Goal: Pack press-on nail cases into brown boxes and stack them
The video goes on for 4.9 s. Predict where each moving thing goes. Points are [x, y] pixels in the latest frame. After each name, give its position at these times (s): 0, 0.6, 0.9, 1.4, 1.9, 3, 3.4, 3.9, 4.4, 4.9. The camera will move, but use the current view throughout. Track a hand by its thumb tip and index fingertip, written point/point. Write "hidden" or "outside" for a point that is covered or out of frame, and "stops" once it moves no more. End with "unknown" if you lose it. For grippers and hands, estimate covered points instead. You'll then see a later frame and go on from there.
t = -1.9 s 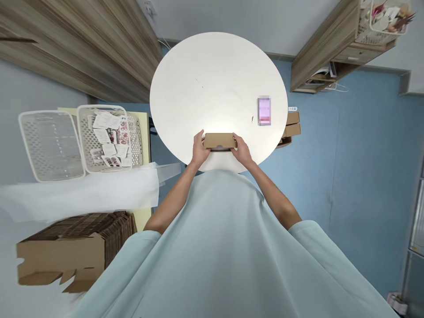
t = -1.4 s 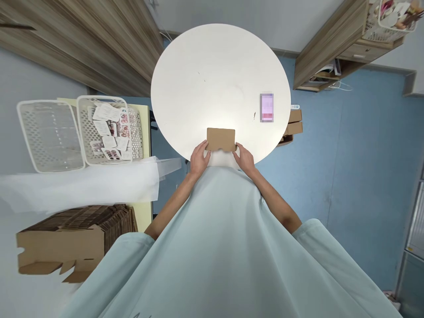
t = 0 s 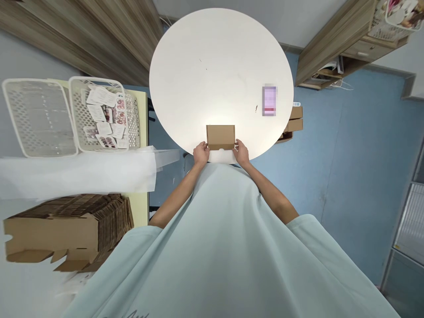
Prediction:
small brown cardboard box: [221, 137] [223, 141] [224, 141] [223, 142] [224, 143] [255, 169] [285, 174] [313, 148] [318, 127] [298, 113]
left hand: [208, 150]/[207, 141] [209, 143]/[207, 139] [210, 144]/[208, 137] [210, 146]/[209, 140] [212, 147]/[210, 141] [245, 174]/[240, 170] [274, 180]/[268, 175] [300, 158]/[295, 154] [307, 138]/[303, 134] [290, 123]/[287, 119]
right hand: [235, 149]/[234, 140] [238, 140]/[234, 142] [236, 140]/[236, 136] [236, 142]/[235, 137] [236, 141]/[235, 137] [265, 177]/[265, 173] [294, 182]/[293, 178] [325, 154]/[320, 153] [327, 132]/[323, 134] [305, 118]/[301, 120]

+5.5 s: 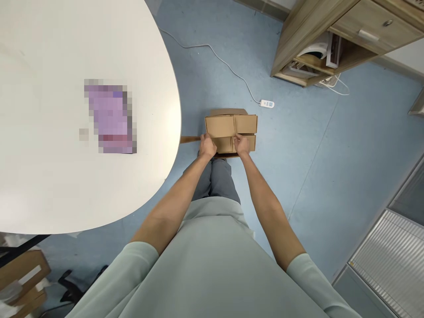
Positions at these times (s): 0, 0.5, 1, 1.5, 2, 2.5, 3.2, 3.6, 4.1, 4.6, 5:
left hand: [216, 142]/[212, 135] [220, 169]/[218, 150] [216, 219]/[221, 197] [140, 313]/[140, 270] outside outside unknown

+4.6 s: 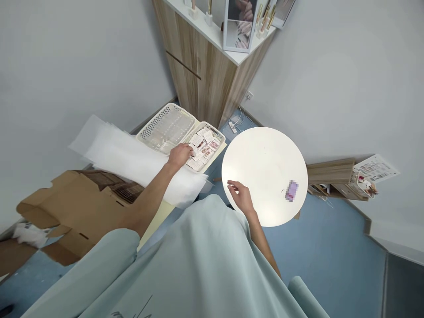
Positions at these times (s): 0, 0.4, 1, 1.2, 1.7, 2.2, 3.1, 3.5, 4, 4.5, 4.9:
white card of press-on nails: hidden [199, 151] [263, 174] [269, 185] [269, 190] [265, 186] [268, 192] stops
left hand: [192, 152]/[192, 155] [201, 151]/[199, 151] [266, 173]/[255, 170] [273, 184]/[262, 178] [273, 187]/[272, 180] [270, 186]/[265, 175] [270, 188]/[266, 179] [275, 192]/[267, 181] [273, 191]/[263, 178] [272, 193]/[267, 181] [275, 195]/[269, 182]
right hand: [229, 185]/[225, 183] [250, 189]/[245, 186] [271, 186]/[267, 183] [277, 186]/[271, 186] [278, 191]/[268, 194] [271, 195]/[268, 194] [274, 197]/[269, 204] [270, 197]/[265, 199] [273, 196]/[269, 199] [277, 198]/[272, 202] [273, 196]/[268, 197]

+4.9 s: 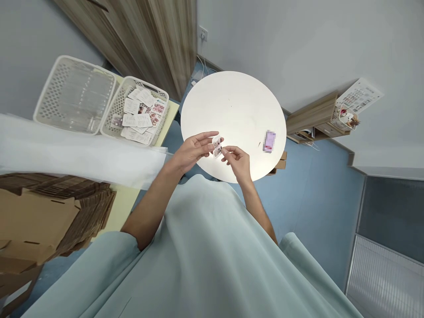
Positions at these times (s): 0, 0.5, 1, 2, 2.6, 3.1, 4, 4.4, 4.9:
white card of press-on nails: [218, 147] [216, 142] [217, 146] [217, 141] [219, 143] [222, 148] [235, 155] [242, 160] [237, 159]
left hand: [218, 146]/[219, 134] [218, 143]/[212, 132] [211, 139]/[213, 133] [219, 144]/[212, 131] [213, 141]/[211, 138] [222, 153]/[219, 149] [254, 151]/[247, 151] [266, 153]/[257, 156] [258, 152]/[248, 162]
right hand: [222, 149]/[222, 153] [220, 149]/[221, 155] [222, 149]/[225, 157] [219, 150]/[219, 154] [225, 146]/[225, 150] [234, 148]/[232, 145] [258, 156]/[253, 154] [272, 158]/[262, 162] [266, 156]/[257, 167]

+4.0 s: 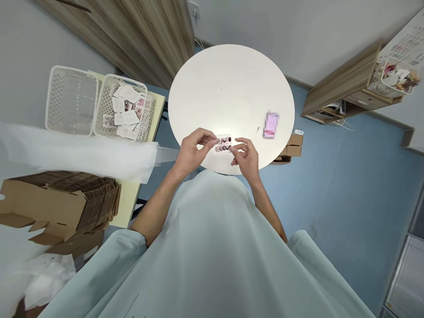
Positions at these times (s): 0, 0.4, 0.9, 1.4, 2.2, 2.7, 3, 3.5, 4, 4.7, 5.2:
white card of press-on nails: [223, 144] [234, 150] [228, 148] [204, 145] [187, 135] stops
clear hinged plastic case: hidden hidden hidden hidden hidden hidden hidden hidden [88, 126] [112, 130] [186, 143]
left hand: [219, 139]/[216, 139] [237, 141]/[232, 144] [229, 139]/[224, 152] [194, 143]/[193, 136] [147, 138]/[150, 127] [83, 124]/[76, 114] [92, 129]/[94, 122] [104, 136]/[106, 130] [90, 134]/[99, 129] [107, 130]/[105, 126] [182, 144]/[182, 136]
right hand: [231, 146]/[231, 143] [249, 146]/[243, 152] [242, 144]/[237, 158] [196, 147]/[201, 146] [166, 141]/[170, 137] [106, 126]/[117, 122] [98, 127]/[105, 123] [103, 129]/[108, 125] [104, 130]/[108, 125] [123, 137]/[131, 129] [193, 141]/[201, 138]

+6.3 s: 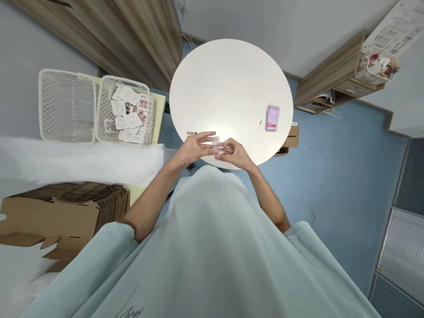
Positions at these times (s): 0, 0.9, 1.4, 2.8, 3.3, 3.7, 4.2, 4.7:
white card of press-on nails: [191, 134] hidden hidden [208, 131] [221, 147] [228, 150] [222, 152] [201, 152]
clear hinged plastic case: [217, 145] [212, 140] [199, 140] [179, 142] [218, 139] [231, 140] [225, 140] [200, 139]
left hand: [221, 153]/[218, 133] [204, 148]/[204, 126] [195, 147]/[196, 129] [174, 143]/[176, 134] [213, 139]/[214, 132] [226, 140]/[226, 132] [219, 140]/[219, 133] [192, 140]/[196, 135]
right hand: [214, 157]/[226, 149] [218, 134]/[218, 137] [201, 131]/[204, 135] [206, 129]/[213, 129] [223, 146]/[226, 143] [233, 149]/[232, 145] [236, 128]/[235, 130] [205, 118]/[206, 121]

